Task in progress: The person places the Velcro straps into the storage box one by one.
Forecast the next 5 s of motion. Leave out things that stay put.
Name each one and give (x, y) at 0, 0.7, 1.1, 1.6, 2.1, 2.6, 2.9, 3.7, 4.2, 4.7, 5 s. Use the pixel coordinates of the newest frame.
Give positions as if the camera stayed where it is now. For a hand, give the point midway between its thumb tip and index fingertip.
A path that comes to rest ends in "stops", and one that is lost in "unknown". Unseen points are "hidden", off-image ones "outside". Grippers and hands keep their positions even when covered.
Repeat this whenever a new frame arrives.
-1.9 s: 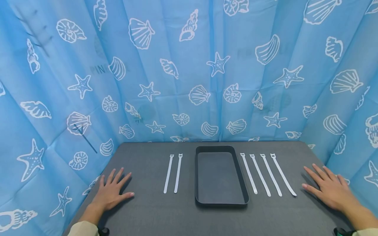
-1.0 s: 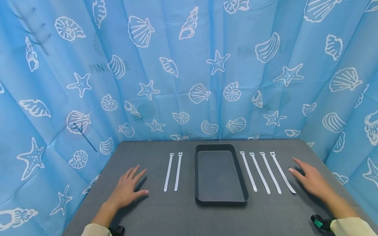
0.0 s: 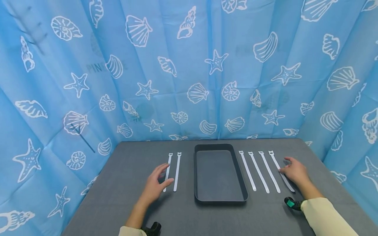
white Velcro strap: (281, 172) (281, 172) (280, 171) (279, 169) (280, 169) (273, 162) (267, 163) (247, 162) (234, 163) (225, 165) (219, 166)
left hand: (175, 172) (191, 170) (197, 176) (200, 179) stops
right hand: (288, 164) (288, 166) (286, 165) (283, 165) (281, 162) (274, 156) (267, 153) (248, 153) (234, 155) (225, 158) (220, 160)

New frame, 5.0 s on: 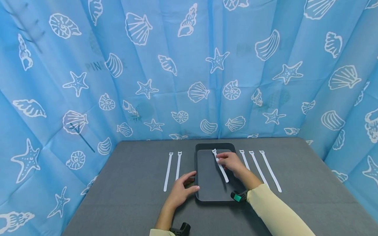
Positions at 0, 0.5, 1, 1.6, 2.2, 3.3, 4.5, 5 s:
white Velcro strap: (220, 166) (214, 167) (206, 166) (204, 168) (201, 171) stops
right hand: (221, 159) (215, 162) (210, 162) (207, 163) (206, 164) (208, 163) (227, 154) (243, 150)

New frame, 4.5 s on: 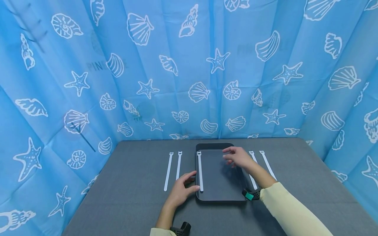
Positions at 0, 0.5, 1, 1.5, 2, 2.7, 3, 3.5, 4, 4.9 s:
white Velcro strap: (270, 170) (270, 170) (270, 170) (270, 170) (272, 172) (272, 172) (271, 172) (270, 173) (265, 171) (246, 161)
right hand: (227, 154) (243, 150) (259, 156) (269, 163) (274, 165) (274, 165) (273, 164) (270, 162) (263, 156) (244, 145)

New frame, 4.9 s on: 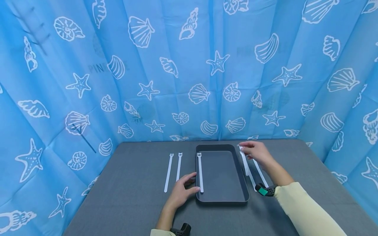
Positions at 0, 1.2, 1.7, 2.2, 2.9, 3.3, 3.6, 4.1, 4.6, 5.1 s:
white Velcro strap: (245, 161) (223, 167) (217, 169) (216, 170) (214, 171) (211, 172) (209, 172) (207, 172) stops
right hand: (244, 146) (223, 154) (218, 157) (218, 159) (216, 164) (213, 164) (210, 164) stops

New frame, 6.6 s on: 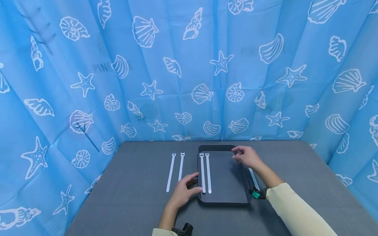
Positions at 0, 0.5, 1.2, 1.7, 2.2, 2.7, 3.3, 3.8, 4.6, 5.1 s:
white Velcro strap: (264, 174) (264, 174) (264, 174) (264, 175) (264, 175) (265, 176) (267, 178) (270, 179) (260, 171) (251, 165)
right hand: (236, 154) (252, 159) (263, 165) (267, 165) (268, 166) (268, 166) (266, 170) (269, 167) (258, 155) (250, 150)

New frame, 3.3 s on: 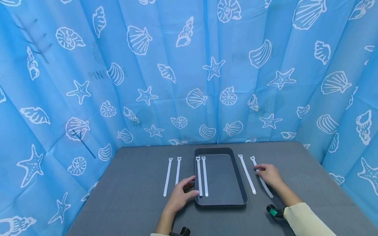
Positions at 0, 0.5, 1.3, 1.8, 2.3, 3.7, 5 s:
white Velcro strap: (261, 178) (263, 179) (254, 171) (244, 166) (230, 165) (218, 175) (214, 177)
right hand: (261, 171) (263, 168) (253, 157) (244, 152) (231, 153) (221, 167) (217, 168)

